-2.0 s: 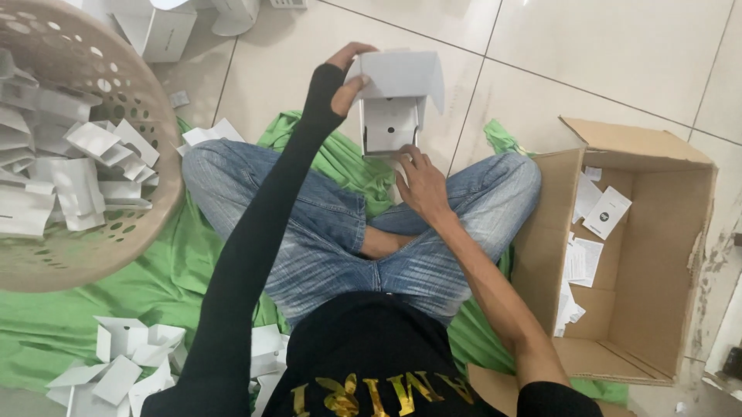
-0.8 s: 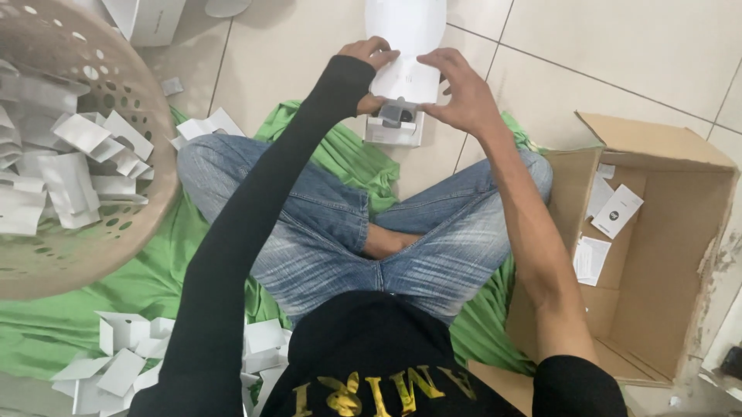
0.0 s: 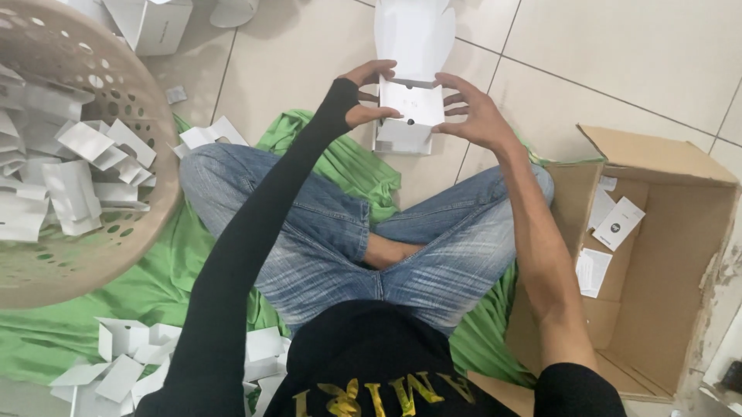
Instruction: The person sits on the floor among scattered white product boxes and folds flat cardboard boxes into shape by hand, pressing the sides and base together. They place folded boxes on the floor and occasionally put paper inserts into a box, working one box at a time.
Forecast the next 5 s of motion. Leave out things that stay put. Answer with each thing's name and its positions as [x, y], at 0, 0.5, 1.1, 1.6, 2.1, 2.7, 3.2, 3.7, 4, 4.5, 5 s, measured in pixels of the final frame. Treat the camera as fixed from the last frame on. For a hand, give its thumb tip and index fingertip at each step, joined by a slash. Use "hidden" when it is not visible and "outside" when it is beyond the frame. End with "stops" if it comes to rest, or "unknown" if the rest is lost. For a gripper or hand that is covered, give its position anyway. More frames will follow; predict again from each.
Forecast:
white product box: [405, 127] [407, 117] [408, 120] [402, 120] [404, 118] [403, 112] [409, 102] [408, 128] [406, 135] [407, 129] [393, 140]
white notched cardboard insert: [412, 103] [408, 109] [408, 112] [404, 110] [403, 112] [401, 108] [403, 124] [402, 130] [400, 139] [399, 139] hidden
left hand: [397, 118]/[394, 64] [387, 135]/[382, 80] [383, 135]/[383, 83] [381, 128]/[381, 75] [382, 135]/[382, 76] [390, 128]/[378, 64] [395, 80]/[388, 44] [385, 113]/[382, 65] [388, 111]/[387, 67] [387, 117]/[385, 73] [388, 144]/[377, 88]
right hand: [435, 133]/[436, 76] [429, 135]/[433, 86] [436, 136]/[423, 92] [426, 142]/[424, 107] [424, 139]/[417, 98] [408, 128]/[433, 75] [425, 71]/[449, 44] [433, 113]/[431, 85] [437, 127]/[427, 94] [433, 128]/[434, 97] [408, 140]/[430, 99]

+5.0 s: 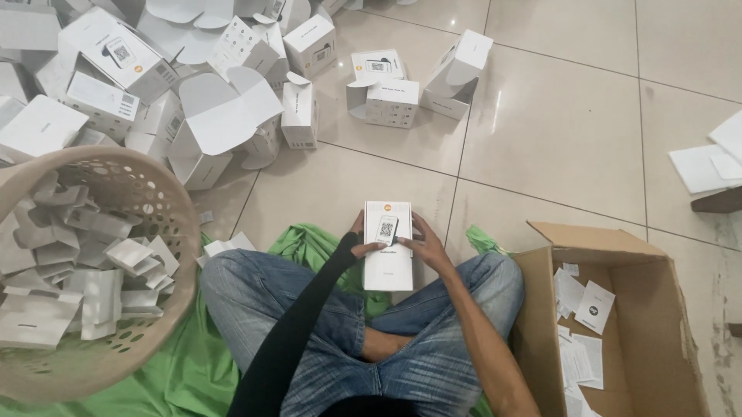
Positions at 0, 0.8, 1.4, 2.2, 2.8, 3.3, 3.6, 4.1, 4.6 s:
white product box: [388, 246] [393, 231] [398, 212] [399, 190] [395, 198] [393, 250] [429, 167] hidden hidden
left hand: [384, 249]/[373, 211] [383, 252]/[368, 235] [383, 213]/[374, 207] [375, 190]/[375, 159] [380, 207]/[376, 193] [379, 255]/[374, 254] [353, 244]/[365, 263] [360, 239]/[370, 250] [350, 202]/[360, 205]
right hand: [400, 245]/[414, 216] [404, 257]/[414, 244] [418, 221]/[425, 216] [418, 197]/[425, 169] [416, 202]/[419, 201] [403, 242]/[414, 224] [459, 153]/[452, 155] [429, 185]/[409, 189] [406, 183]/[393, 186]

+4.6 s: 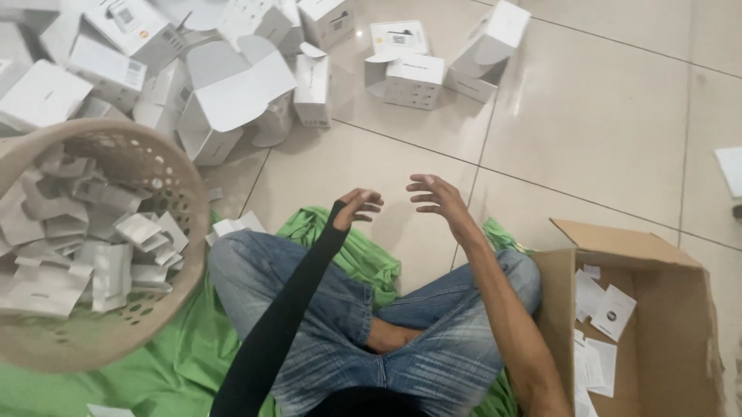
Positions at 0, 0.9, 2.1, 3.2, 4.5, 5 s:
white product box: [313, 88] [362, 135] [398, 207] [431, 230] stops
left hand: [365, 193]/[376, 197] [351, 169]/[345, 131] [362, 214]/[362, 181] [583, 309]/[604, 301] [620, 318]/[614, 315] [615, 308]/[613, 316]
right hand: [428, 180]/[412, 180] [400, 184]/[406, 175] [473, 216]/[471, 190] [596, 333]/[652, 330] [583, 379]/[622, 360] [626, 360]/[627, 331]

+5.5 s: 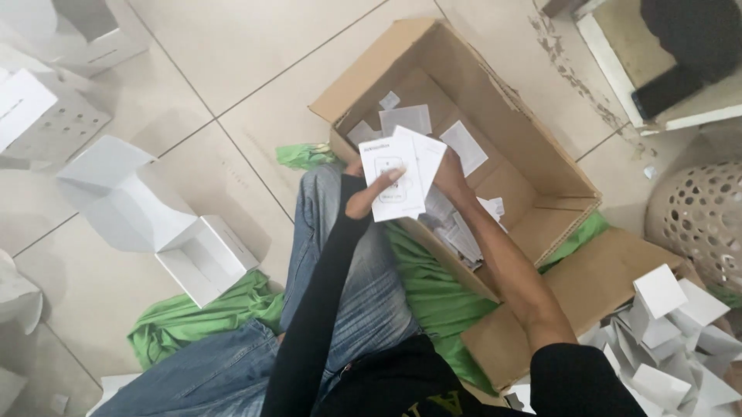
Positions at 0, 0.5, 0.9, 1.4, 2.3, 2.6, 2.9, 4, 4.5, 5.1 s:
white product box: [202, 255] [202, 255] [207, 255] [217, 225] stops
paper leaflets: [400, 174] [296, 230] [230, 242] [221, 232] [221, 232] [221, 232] [221, 232] hidden hidden hidden
folded white insert with oval cutout: hidden hidden hidden hidden [43, 368] [246, 296] [254, 265] [222, 200] stops
left hand: [394, 175]/[395, 162] [286, 229]/[283, 213] [219, 245]/[208, 237] [128, 330]/[70, 335] outside [108, 408]/[80, 399] [167, 314]/[150, 301] outside outside outside
right hand: [412, 159]/[417, 147] [295, 228]/[284, 210] [231, 262]/[211, 229] [110, 324]/[70, 313] outside [140, 330]/[167, 332] [205, 294]/[185, 277] outside outside outside

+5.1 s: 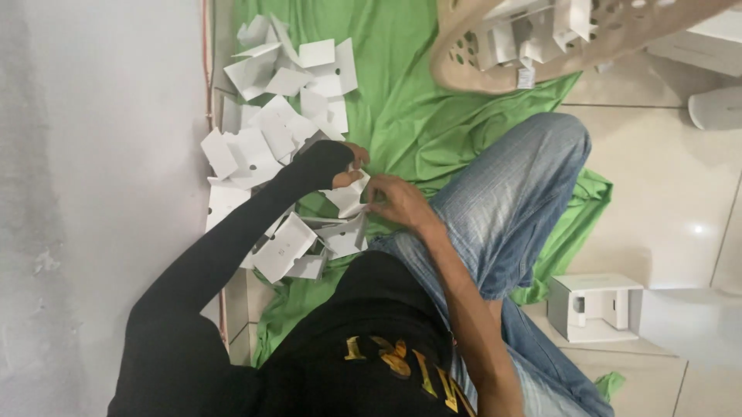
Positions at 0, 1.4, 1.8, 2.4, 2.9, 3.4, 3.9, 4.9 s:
white product box: [597, 308] [597, 308] [597, 308] [597, 308] [597, 308] [598, 350] [587, 340] [638, 357]
folded white insert with oval cutout: [597, 308] hidden hidden hidden hidden hidden hidden [589, 345]
white notched cardboard insert: [349, 193] outside [667, 395] [685, 395] [689, 397] [677, 385] [652, 371] [692, 396]
left hand: [356, 174]/[363, 161] [632, 379]/[684, 373] [628, 361]/[677, 357] [649, 367]/[699, 363] [654, 372]/[701, 362] [642, 365]/[700, 349] [606, 343]/[660, 333] [701, 383]/[736, 362]
right hand: [371, 213]/[371, 194] outside [628, 413]/[683, 411] [643, 406]/[701, 414] [650, 412]/[704, 416] [643, 400]/[699, 408] [611, 373]/[677, 390] outside

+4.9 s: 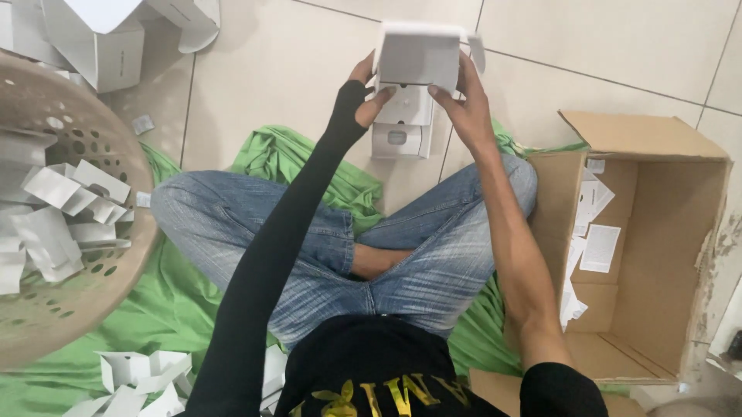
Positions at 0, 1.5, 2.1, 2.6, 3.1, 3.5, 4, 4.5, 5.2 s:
white product box: [408, 98] [391, 136] [379, 130] [379, 132] [385, 127] [379, 159] [420, 79] hidden hidden
left hand: [392, 91]/[378, 48] [348, 114]/[360, 102] [368, 170]/[345, 135] [362, 160]/[345, 132] [365, 115]/[350, 110] [366, 177]/[350, 131] [394, 89]/[383, 67] [411, 23]/[420, 4] outside
right hand: [429, 88]/[458, 48] [436, 107]/[428, 96] [401, 156]/[409, 132] [398, 160]/[408, 134] [413, 121]/[433, 100] [413, 147]/[418, 134] [449, 84]/[464, 60] [446, 52]/[438, 38] outside

